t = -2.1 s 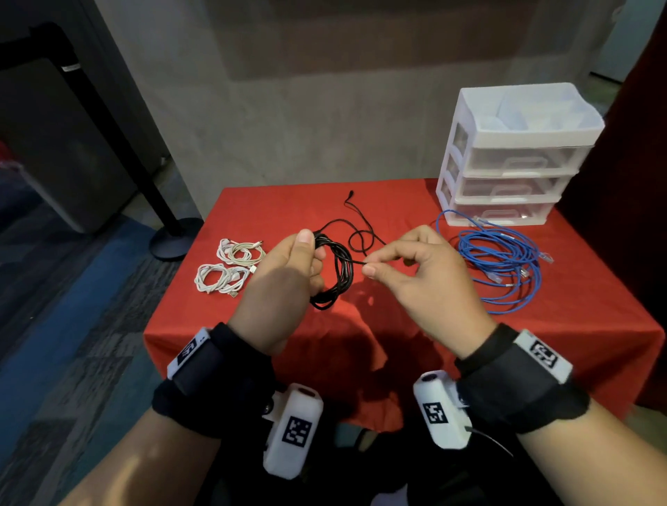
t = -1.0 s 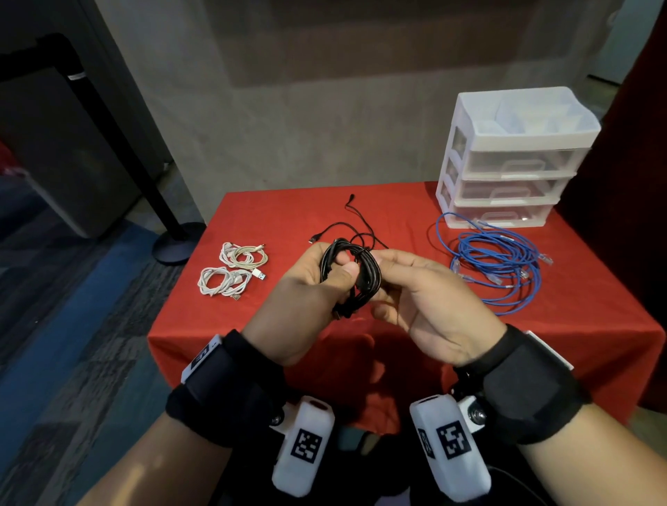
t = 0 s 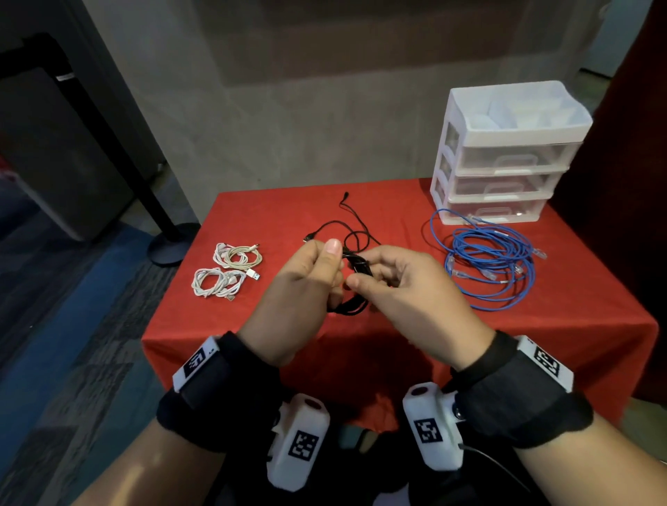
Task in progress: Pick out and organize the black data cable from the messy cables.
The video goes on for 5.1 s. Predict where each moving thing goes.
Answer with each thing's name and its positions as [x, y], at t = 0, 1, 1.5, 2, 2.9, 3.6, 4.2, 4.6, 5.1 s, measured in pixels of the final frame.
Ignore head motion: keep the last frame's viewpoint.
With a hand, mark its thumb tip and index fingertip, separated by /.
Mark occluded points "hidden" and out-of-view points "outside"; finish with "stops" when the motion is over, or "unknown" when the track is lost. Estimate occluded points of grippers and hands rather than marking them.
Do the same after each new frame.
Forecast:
thick black coiled cable: [352, 283] [241, 286] [237, 267] [231, 269] stops
thin black data cable: [354, 230] [354, 230] [348, 238] [337, 281] [336, 249] [349, 292] [343, 298] [342, 312] [339, 314]
left hand: [333, 241]/[338, 270] [228, 278]/[232, 280] [229, 257]/[218, 261] [340, 280]/[351, 275] [302, 252]/[312, 266] [333, 278]/[348, 299] [341, 282]/[328, 266] [334, 286]/[329, 292] [341, 271]/[351, 292]
right hand: [348, 277]/[346, 270] [352, 275]/[353, 267] [373, 278]/[371, 273] [360, 257]/[355, 261] [400, 228]/[401, 238] [357, 278]/[358, 269] [350, 266]/[360, 270] [340, 276]/[355, 283] [339, 281]/[346, 282]

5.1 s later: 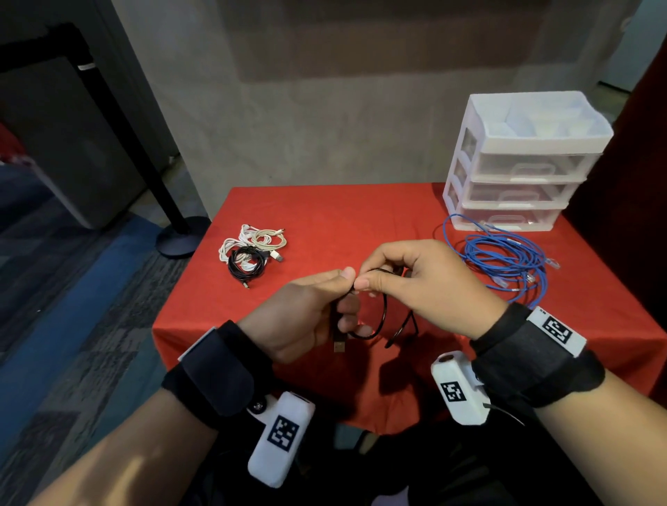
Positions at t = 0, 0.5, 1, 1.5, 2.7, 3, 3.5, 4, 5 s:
thin black data cable: [370, 311] [336, 284] [331, 303] [348, 277] [337, 315] [332, 254] [353, 263] [351, 270] [350, 262]
left hand: [357, 271]/[367, 292] [316, 247]/[324, 264] [316, 259]/[321, 262] [336, 271]/[346, 296] [324, 263]/[342, 271] [304, 238]/[314, 252] [331, 251]/[343, 273] [330, 252]/[340, 269] [329, 241]/[346, 250]
right hand: [355, 281]/[362, 282] [369, 294]/[365, 308] [359, 319]/[360, 341] [391, 249]/[387, 261] [371, 333]/[367, 348] [388, 279]/[379, 285] [360, 267]/[365, 252] [358, 293]/[359, 268] [359, 269]/[363, 260]

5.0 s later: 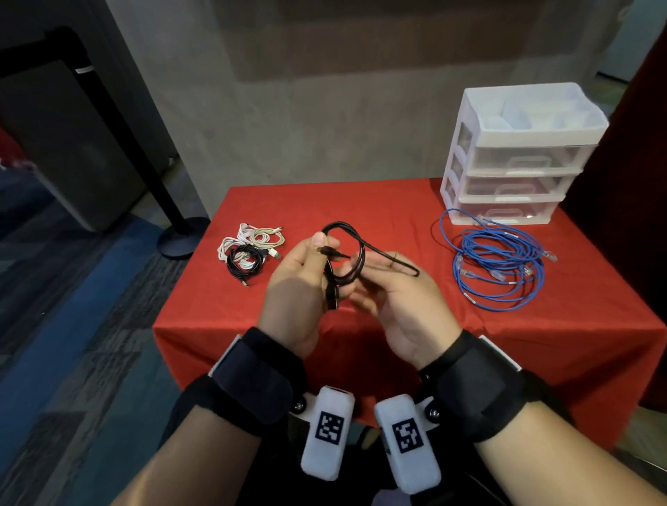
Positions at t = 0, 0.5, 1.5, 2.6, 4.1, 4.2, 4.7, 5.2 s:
thin black data cable: [345, 257] [347, 259] [355, 235] [358, 230] [363, 214] [364, 216] [345, 218] [246, 260]
left hand: [323, 236]/[340, 245] [326, 227]/[341, 240] [346, 216]/[355, 230] [350, 215]/[359, 228] [347, 206]/[355, 211] [347, 207]/[355, 212] [331, 206]/[339, 209] [233, 247]/[236, 252]
right hand: [354, 263]/[358, 254] [351, 251]/[355, 224] [368, 218]/[363, 209] [361, 232]/[353, 223] [367, 229]/[364, 211] [375, 233]/[364, 212] [368, 228]/[364, 216] [365, 305]/[363, 293]

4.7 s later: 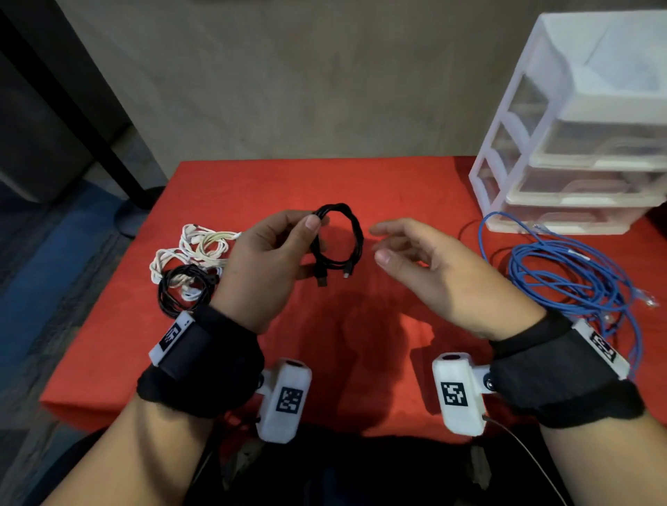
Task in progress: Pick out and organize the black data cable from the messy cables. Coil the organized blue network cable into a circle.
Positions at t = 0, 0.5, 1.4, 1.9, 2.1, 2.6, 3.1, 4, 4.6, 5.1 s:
thin black data cable: [337, 239] [178, 299] [157, 331] stops
blue network cable: [568, 278] [568, 278] [570, 269] [425, 214] [389, 260] [354, 270] [377, 357] [404, 400] [390, 349] [410, 418]
left hand: [313, 219]/[327, 224] [158, 276]/[166, 283] [403, 357]/[421, 354] [382, 263]/[391, 242] [324, 285]/[328, 259] [253, 287]/[291, 289] [345, 307]/[363, 358] [359, 338]/[370, 356] [324, 318]/[341, 331] [380, 342]/[392, 390]
right hand: [375, 257]/[368, 234] [367, 397]/[362, 353] [577, 228]/[592, 253] [578, 192]/[569, 228] [499, 242]/[493, 266] [488, 234]/[488, 223] [386, 330]/[359, 294] [412, 343]/[397, 335] [475, 309]/[455, 315] [395, 380]/[384, 372]

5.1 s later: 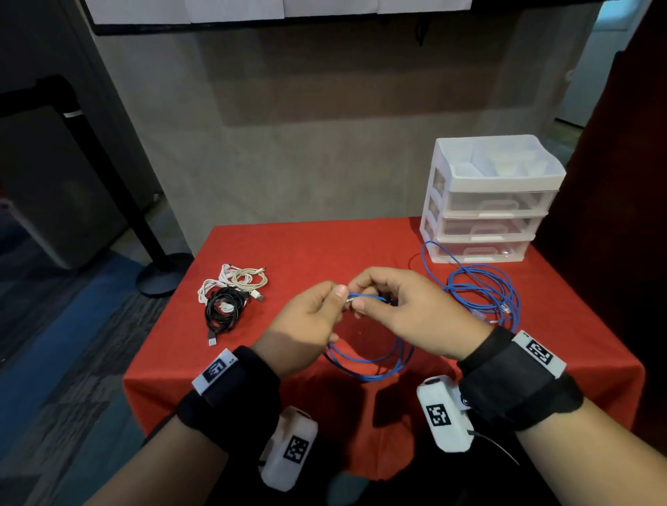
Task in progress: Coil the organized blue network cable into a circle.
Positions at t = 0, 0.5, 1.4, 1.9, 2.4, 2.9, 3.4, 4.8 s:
blue network cable: [368, 340] [343, 329] [343, 269] [350, 285] [360, 325] [350, 331] [339, 317] [337, 324]
left hand: [346, 287]/[354, 313] [290, 258]/[304, 282] [262, 262]/[275, 279] [300, 284]/[312, 295] [331, 286]/[345, 302] [310, 289]/[328, 292] [292, 285]/[309, 278] [285, 284]/[294, 309]
right hand: [354, 303]/[348, 300] [371, 340]/[361, 341] [401, 300]/[386, 307] [349, 330]/[341, 323] [354, 302]/[346, 298] [405, 265]/[396, 256] [387, 271]/[375, 270] [457, 231]/[443, 246]

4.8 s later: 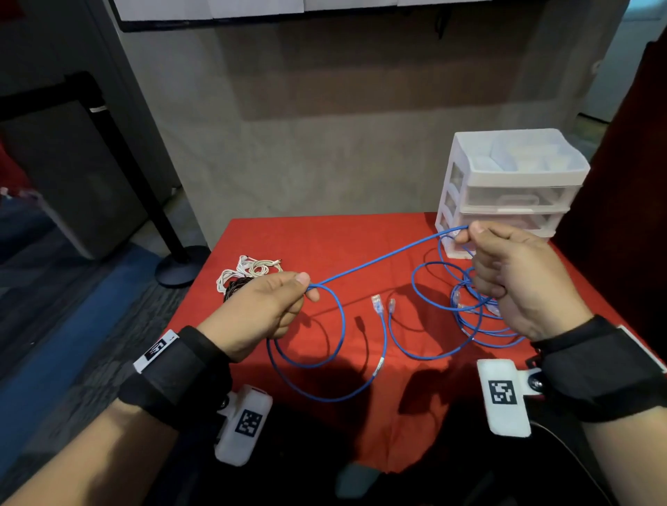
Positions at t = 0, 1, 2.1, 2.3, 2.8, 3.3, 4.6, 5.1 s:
blue network cable: [354, 313] [351, 301] [342, 311] [343, 313] [356, 315] [371, 323] [379, 324] [377, 319]
left hand: [304, 273]/[313, 297] [294, 265]/[308, 276] [285, 272]/[298, 280] [290, 281]/[304, 288] [319, 270]/[330, 291] [336, 280]/[348, 303] [333, 278]/[331, 306] [345, 278]/[361, 302]
right hand: [477, 224]/[462, 239] [388, 320]/[380, 318] [382, 326]/[377, 323] [394, 306]/[385, 302] [398, 287]/[383, 268] [402, 288]/[383, 281] [417, 266]/[425, 285] [388, 290]/[375, 292]

